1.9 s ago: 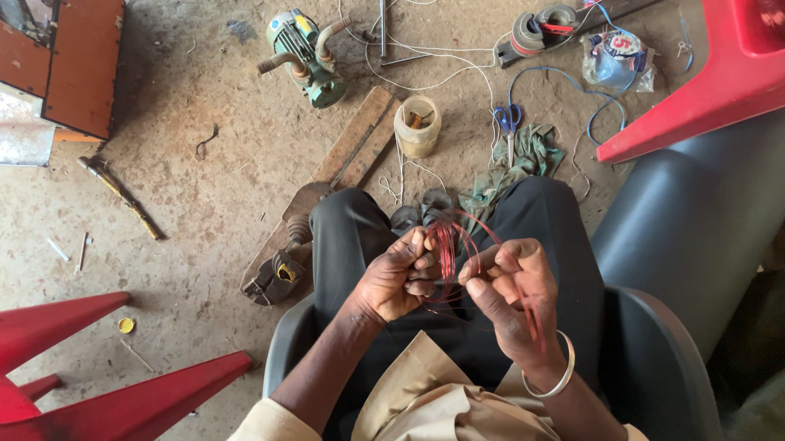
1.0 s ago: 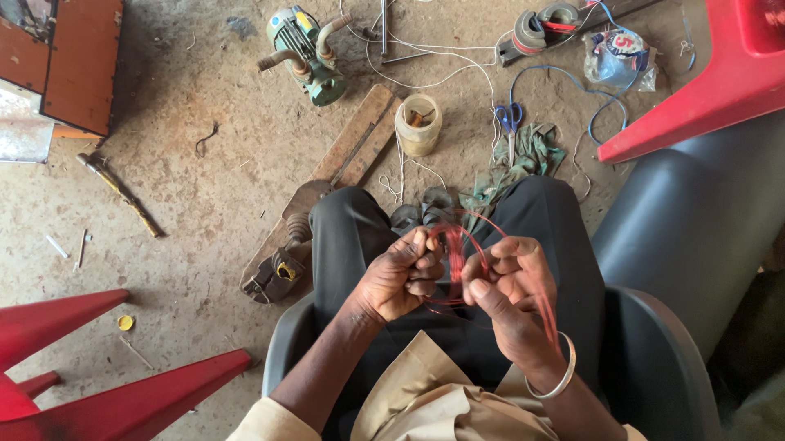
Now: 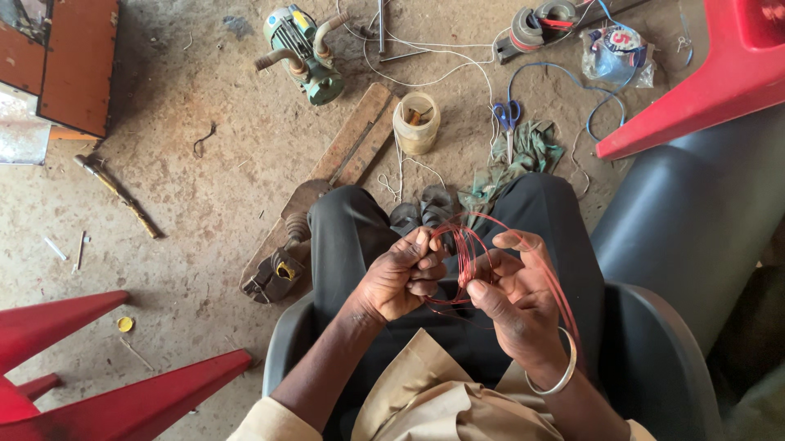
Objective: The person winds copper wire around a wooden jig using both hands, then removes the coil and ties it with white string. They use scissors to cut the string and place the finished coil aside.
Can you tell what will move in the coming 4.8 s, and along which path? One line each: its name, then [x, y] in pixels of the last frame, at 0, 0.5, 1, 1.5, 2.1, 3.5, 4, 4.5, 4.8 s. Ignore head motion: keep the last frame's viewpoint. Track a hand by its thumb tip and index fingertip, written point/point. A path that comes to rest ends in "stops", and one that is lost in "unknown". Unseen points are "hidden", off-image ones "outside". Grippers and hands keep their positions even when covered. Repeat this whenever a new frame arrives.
red copper wire coil: [454, 265] [455, 262] [457, 262] [459, 262] [460, 264] [468, 255] [456, 226] [431, 218] [440, 251]
left hand: [421, 234]/[430, 245] [421, 232]/[429, 243] [420, 232]/[428, 244] [420, 232]/[429, 244] [422, 232]/[431, 245] [423, 226]/[431, 240] [407, 203]/[420, 212] [409, 194]/[410, 185] [427, 205]/[425, 185]
right hand: [475, 289]/[497, 240] [482, 282]/[499, 240] [483, 281]/[496, 242] [487, 280]/[498, 241] [497, 281]/[498, 246] [491, 280]/[504, 236] [492, 231]/[496, 209] [549, 186]/[551, 156] [458, 218]/[449, 189]

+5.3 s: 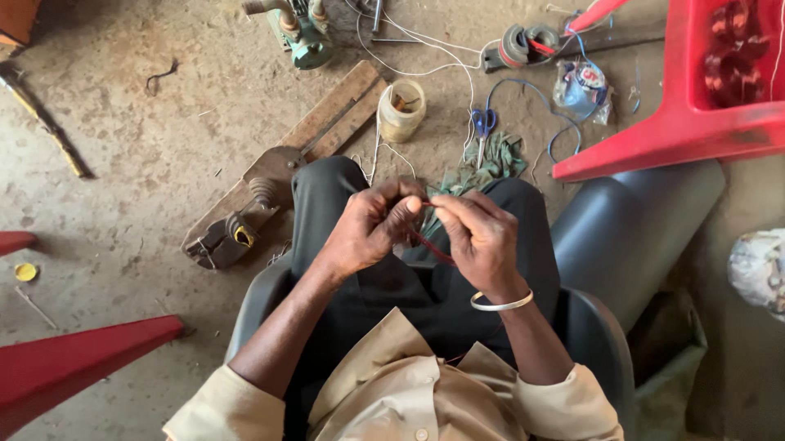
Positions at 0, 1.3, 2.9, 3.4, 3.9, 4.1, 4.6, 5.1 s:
red copper wire coil: [432, 233] hidden [354, 113] [345, 113] [346, 119] [352, 132] [314, 173] [327, 179]
white string: [374, 157] [374, 157] hidden hidden hidden [511, 207] [398, 247] [448, 277]
left hand: [420, 201]/[423, 202] [396, 197]/[403, 204] [336, 123]/[345, 139] [321, 125]/[331, 135] [311, 139]/[320, 150] [316, 156]/[322, 168] [273, 201]/[279, 204] [277, 208]/[290, 209]
right hand: [438, 209]/[436, 198] [383, 96]/[388, 84] unknown

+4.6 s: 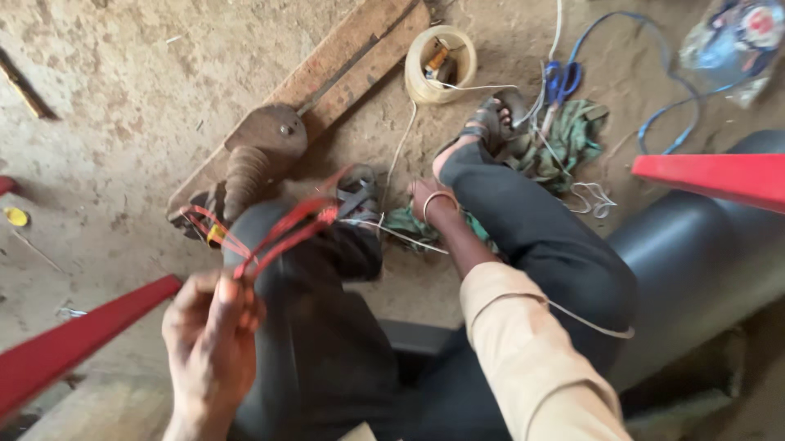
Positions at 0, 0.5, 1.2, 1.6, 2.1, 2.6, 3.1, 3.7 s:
red copper wire coil: [288, 233] [302, 251] [297, 241] [295, 223] [292, 212] [141, 195] [169, 206] [191, 231]
white string: [411, 240] [462, 274] [373, 165] [425, 139] [499, 215] [459, 204] [414, 192] [414, 192]
left hand: [225, 289]/[236, 288] [222, 322]/[245, 308] [231, 306]/[250, 297] [235, 284]/[257, 277] [238, 265]/[262, 258] [122, 277]/[140, 262] [154, 291]/[176, 279] [144, 323]/[169, 311]
right hand: [407, 204]/[404, 192] [360, 225]/[368, 206] [354, 155]/[353, 152] [445, 98]/[450, 104] [562, 106]/[567, 88] [463, 125]/[466, 104] [430, 151]/[429, 137] [448, 99]/[455, 71]

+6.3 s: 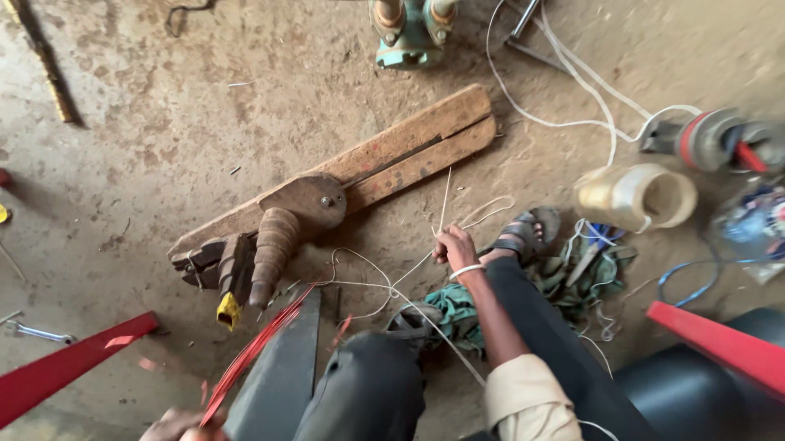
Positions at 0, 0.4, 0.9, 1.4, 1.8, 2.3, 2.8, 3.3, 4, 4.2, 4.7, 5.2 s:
red copper wire coil: hidden [301, 336] [309, 327] [372, 303] outside [485, 419] outside outside outside outside outside outside
white string: [423, 261] [460, 240] [619, 299] outside outside outside outside outside outside outside outside outside
right hand: [438, 225]/[435, 234] [496, 155]/[487, 171] [775, 263]/[760, 254] outside/[603, 437] outside outside outside outside outside outside outside outside

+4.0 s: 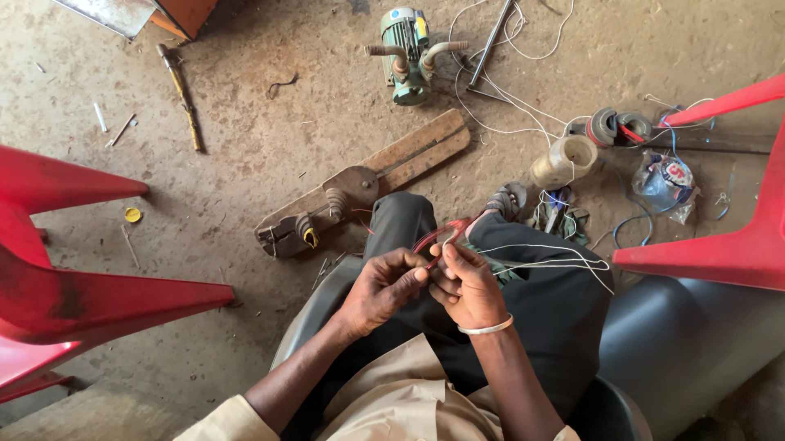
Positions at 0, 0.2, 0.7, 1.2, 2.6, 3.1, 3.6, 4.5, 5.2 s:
red copper wire coil: [442, 239] [440, 240] [424, 246] [428, 238] [422, 269] [415, 271] [414, 270] [397, 280] [405, 256]
left hand: [425, 271]/[428, 273] [421, 267]/[421, 252] [413, 252]/[411, 253] [408, 276]/[400, 250] [410, 319]/[413, 282] [379, 274]/[401, 302] [386, 290]/[386, 280] [384, 274]/[388, 267] [390, 226]/[393, 207]
right hand: [452, 249]/[437, 251] [438, 255]/[425, 261] [418, 264]/[413, 276] [422, 256]/[409, 261] [412, 282]/[403, 292] [407, 289]/[399, 299] [407, 289]/[400, 292] [413, 279]/[410, 280] [413, 228]/[419, 233]

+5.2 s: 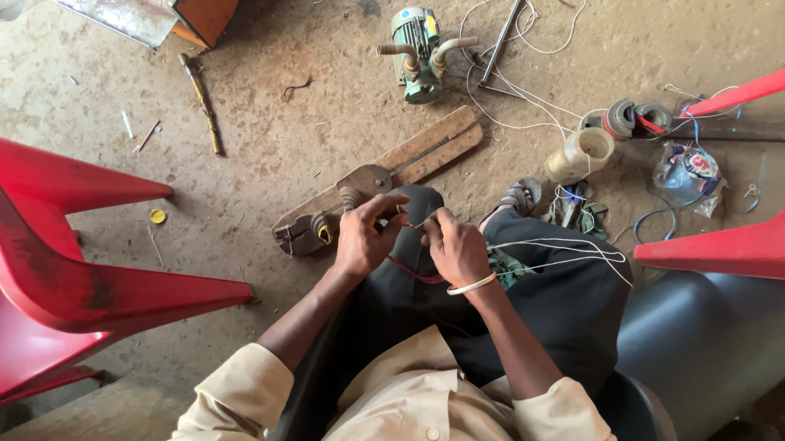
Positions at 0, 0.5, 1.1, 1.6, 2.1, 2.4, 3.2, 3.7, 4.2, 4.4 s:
red copper wire coil: [417, 249] [421, 251] [412, 261] [417, 267] [417, 270] [417, 275] stops
left hand: [402, 218]/[404, 200] [397, 211]/[397, 206] [408, 220]/[404, 220] [419, 240]/[414, 233] [420, 246]/[408, 237] [413, 252]/[405, 243] [413, 242]/[414, 236] [400, 260]/[399, 259] [390, 257]/[391, 255] [397, 247]/[403, 254]
right hand: [424, 221]/[431, 225] [428, 218]/[434, 222] [414, 230]/[422, 234] [426, 223]/[431, 234] [425, 225]/[429, 235] [430, 224]/[433, 235] [431, 222]/[433, 233] [435, 224]/[442, 237] [431, 240]/[438, 247] [421, 254]/[420, 254]

